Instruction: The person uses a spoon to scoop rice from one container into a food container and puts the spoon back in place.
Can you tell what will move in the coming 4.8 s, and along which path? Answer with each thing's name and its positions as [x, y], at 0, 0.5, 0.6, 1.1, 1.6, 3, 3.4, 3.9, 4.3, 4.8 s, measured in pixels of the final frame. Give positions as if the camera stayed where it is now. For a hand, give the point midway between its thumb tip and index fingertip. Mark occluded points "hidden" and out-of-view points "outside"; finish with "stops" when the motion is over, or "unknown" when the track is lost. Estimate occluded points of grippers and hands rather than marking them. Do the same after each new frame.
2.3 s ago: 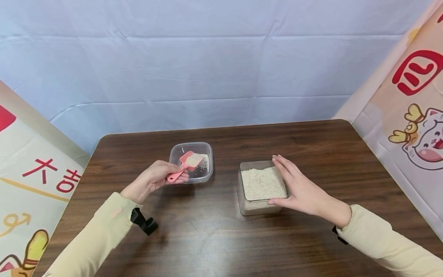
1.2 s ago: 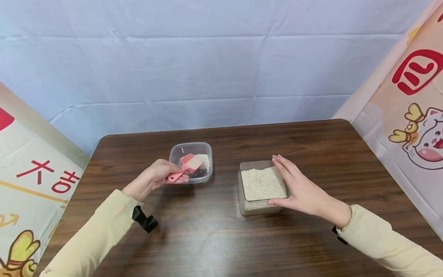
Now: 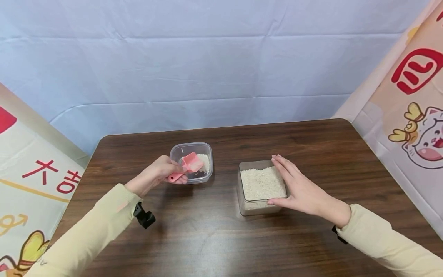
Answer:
pink plastic scoop: [190, 165] [190, 164] [191, 164] [193, 163] [192, 162] [189, 160] [187, 155] [187, 153] [188, 151] [190, 150]
left hand: [192, 172] [192, 171] [192, 171] [192, 171] [189, 171] [184, 167] [179, 163] [182, 162] [183, 161] [183, 157]

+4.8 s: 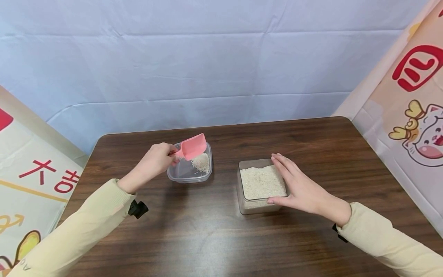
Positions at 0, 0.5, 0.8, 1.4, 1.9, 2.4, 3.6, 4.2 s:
pink plastic scoop: [189, 149] [192, 151] [194, 151] [195, 151] [198, 152] [202, 154] [214, 158] [220, 160]
left hand: [182, 156] [186, 157] [188, 159] [190, 160] [193, 162] [197, 161] [209, 166] [215, 169]

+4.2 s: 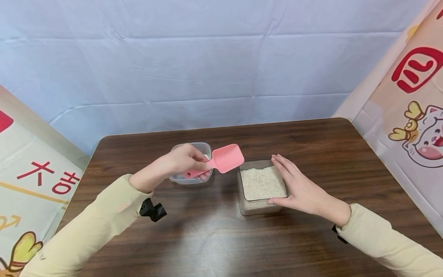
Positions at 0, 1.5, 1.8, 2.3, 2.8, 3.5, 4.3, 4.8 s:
pink plastic scoop: [221, 161] [234, 170] [235, 172] [240, 174] [246, 176] [250, 180] [253, 183] [255, 184]
left hand: [216, 170] [229, 177] [231, 179] [237, 182] [245, 183] [250, 187] [252, 190] [254, 193]

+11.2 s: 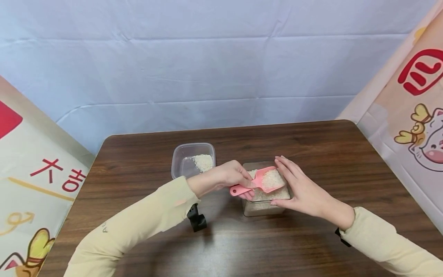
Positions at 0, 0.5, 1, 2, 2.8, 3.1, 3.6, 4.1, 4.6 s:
pink plastic scoop: [262, 181] [259, 180] [257, 180] [254, 177] [249, 169] [248, 167] [239, 160] [227, 155] [218, 154]
left hand: [261, 187] [257, 187] [254, 187] [251, 185] [245, 178] [243, 177] [234, 172] [225, 166] [217, 167]

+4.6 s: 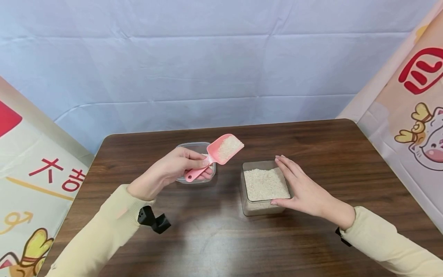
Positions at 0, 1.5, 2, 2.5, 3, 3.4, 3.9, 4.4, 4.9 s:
pink plastic scoop: [217, 153] [190, 153] [185, 155] [183, 157] [181, 159] [181, 160] stops
left hand: [216, 165] [191, 164] [186, 166] [185, 167] [182, 166] [182, 167] stops

